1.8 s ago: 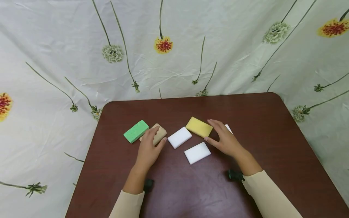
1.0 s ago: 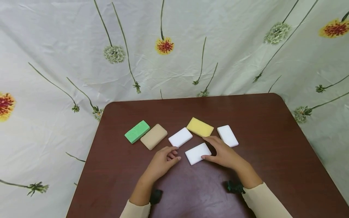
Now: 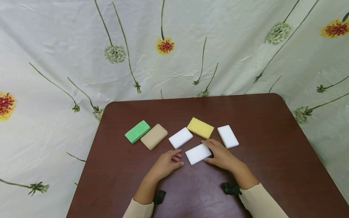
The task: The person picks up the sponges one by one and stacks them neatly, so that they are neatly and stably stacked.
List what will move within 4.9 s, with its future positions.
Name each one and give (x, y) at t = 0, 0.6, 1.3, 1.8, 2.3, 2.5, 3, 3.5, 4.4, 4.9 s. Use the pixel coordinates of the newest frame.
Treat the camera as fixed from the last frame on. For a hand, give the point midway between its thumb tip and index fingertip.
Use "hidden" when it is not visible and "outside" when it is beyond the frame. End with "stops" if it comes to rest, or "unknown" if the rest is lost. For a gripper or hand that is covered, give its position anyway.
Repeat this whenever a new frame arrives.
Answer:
white sponge: (198, 154) (194, 151) (191, 146) stops
left hand: (176, 156) (176, 154) (174, 147) stops
right hand: (196, 150) (192, 149) (189, 145) (188, 144) (189, 144) (189, 144) (190, 143) (197, 140) (214, 135) (222, 136)

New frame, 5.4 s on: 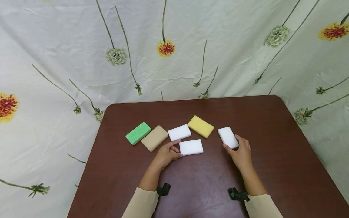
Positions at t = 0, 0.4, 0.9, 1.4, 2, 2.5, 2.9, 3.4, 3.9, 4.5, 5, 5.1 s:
white sponge: (228, 138) (228, 138) (227, 138) (225, 136) (219, 136) (212, 139) (206, 142) (198, 144) (193, 146) stops
right hand: (223, 140) (223, 141) (223, 141) (222, 140) (216, 140) (212, 142) (207, 143) (200, 145) (195, 145) stops

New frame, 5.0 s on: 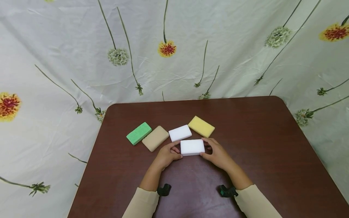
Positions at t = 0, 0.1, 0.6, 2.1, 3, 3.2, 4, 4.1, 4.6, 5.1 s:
right hand: (194, 146) (194, 146) (193, 146) (202, 135) (204, 132) (203, 132) (204, 132) (204, 132) (206, 133) (208, 134)

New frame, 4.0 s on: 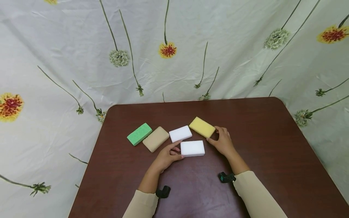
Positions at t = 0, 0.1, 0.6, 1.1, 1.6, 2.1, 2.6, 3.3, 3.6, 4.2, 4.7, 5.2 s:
yellow sponge: (202, 127) (202, 127) (205, 128) (205, 129) (202, 134) (197, 141) (194, 145) stops
left hand: (176, 148) (176, 148) (176, 148) (176, 148) (175, 148) (176, 149) (175, 149) (175, 149) (174, 150) (168, 145) (163, 140) (164, 138)
right hand: (204, 133) (205, 133) (206, 133) (209, 134) (206, 138) (201, 142) (198, 145) (197, 145) (195, 144) stops

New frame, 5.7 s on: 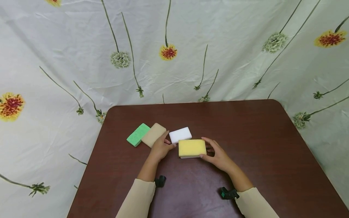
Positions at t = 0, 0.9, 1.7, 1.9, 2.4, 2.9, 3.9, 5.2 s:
white sponge: (181, 135) (181, 135) (182, 134) (182, 134) (179, 134) (177, 133) (183, 136) (191, 145)
left hand: (165, 138) (166, 138) (168, 138) (168, 139) (166, 139) (163, 137) (167, 138) (174, 145)

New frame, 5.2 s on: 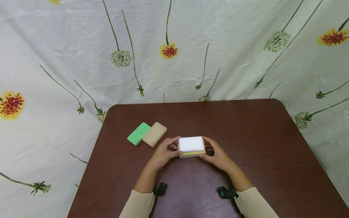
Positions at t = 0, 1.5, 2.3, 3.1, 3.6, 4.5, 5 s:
left hand: (174, 144) (174, 145) (175, 148) (176, 147) (169, 139) (142, 132) (131, 134)

